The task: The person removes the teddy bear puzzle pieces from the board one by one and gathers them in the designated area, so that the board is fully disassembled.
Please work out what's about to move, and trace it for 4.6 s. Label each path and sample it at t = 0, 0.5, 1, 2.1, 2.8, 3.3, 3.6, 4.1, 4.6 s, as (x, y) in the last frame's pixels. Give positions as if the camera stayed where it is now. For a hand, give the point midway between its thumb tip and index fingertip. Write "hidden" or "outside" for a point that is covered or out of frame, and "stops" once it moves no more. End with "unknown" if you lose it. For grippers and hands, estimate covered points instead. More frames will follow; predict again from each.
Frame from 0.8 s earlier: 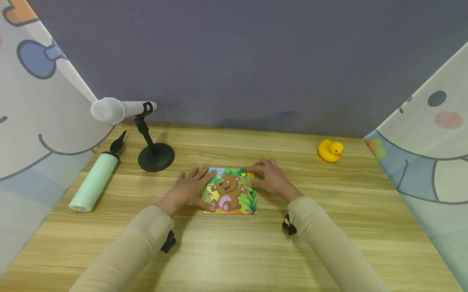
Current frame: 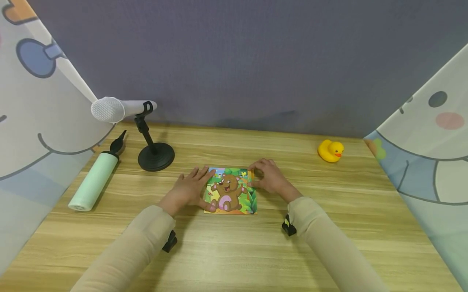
puzzle piece with yellow butterfly: (244, 176) (245, 176) (248, 176) (277, 178) stops
right hand: (248, 180) (248, 179) (252, 176) (283, 180) (281, 179) (268, 180) (257, 185) (247, 193) (247, 194)

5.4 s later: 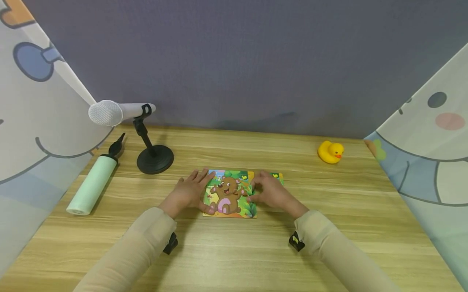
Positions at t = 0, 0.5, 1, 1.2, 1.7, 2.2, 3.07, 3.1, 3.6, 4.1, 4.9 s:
puzzle piece with bear paw and leaves: (244, 191) (244, 191) (245, 190) (245, 189) (246, 189) (248, 189) (283, 181) (284, 181) (295, 181) stops
right hand: (249, 200) (252, 203) (251, 202) (249, 196) (249, 193) (251, 193) (287, 183) (289, 183) (300, 183) stops

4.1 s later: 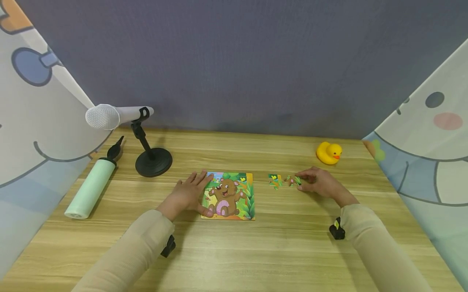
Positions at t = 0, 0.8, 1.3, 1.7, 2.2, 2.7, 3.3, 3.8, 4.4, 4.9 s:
green leafy corner puzzle piece: (244, 210) (244, 210) (244, 210) (244, 210) (244, 210) (244, 210) (245, 208) (244, 207) (247, 202) (268, 192)
right hand: (300, 183) (298, 182) (275, 187) (255, 196) (243, 202) (242, 208) (246, 213) (246, 215) (250, 208) (271, 197)

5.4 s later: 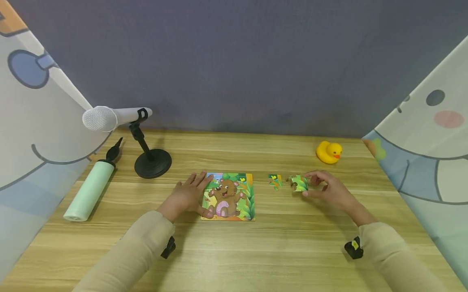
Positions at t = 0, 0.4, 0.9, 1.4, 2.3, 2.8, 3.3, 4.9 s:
green leafy corner puzzle piece: (300, 184) (315, 182) stops
right hand: (306, 188) (320, 185) (323, 186) (322, 187) (305, 182) (273, 183) (248, 184) (231, 185)

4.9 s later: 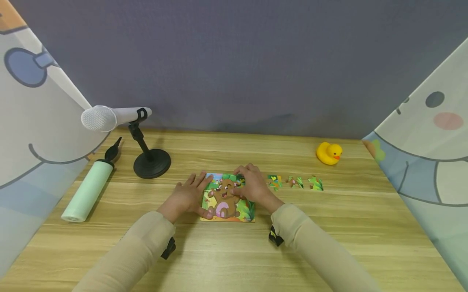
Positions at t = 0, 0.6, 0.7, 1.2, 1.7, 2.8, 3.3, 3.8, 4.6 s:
puzzle piece with bear head and foliage: (228, 182) (229, 183) (229, 183) (230, 184) (239, 185) (279, 199) stops
right hand: (230, 186) (233, 188) (233, 188) (234, 190) (243, 189) (284, 203) (284, 206) (273, 199) (237, 196)

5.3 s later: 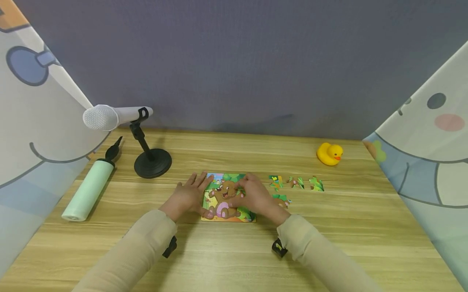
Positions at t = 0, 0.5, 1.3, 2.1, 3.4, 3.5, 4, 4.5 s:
brown bear body puzzle piece: (229, 196) (230, 195) (234, 192) (260, 193) (303, 204) stops
right hand: (230, 200) (231, 200) (236, 195) (264, 196) (309, 208) (309, 209) (310, 209) (302, 203)

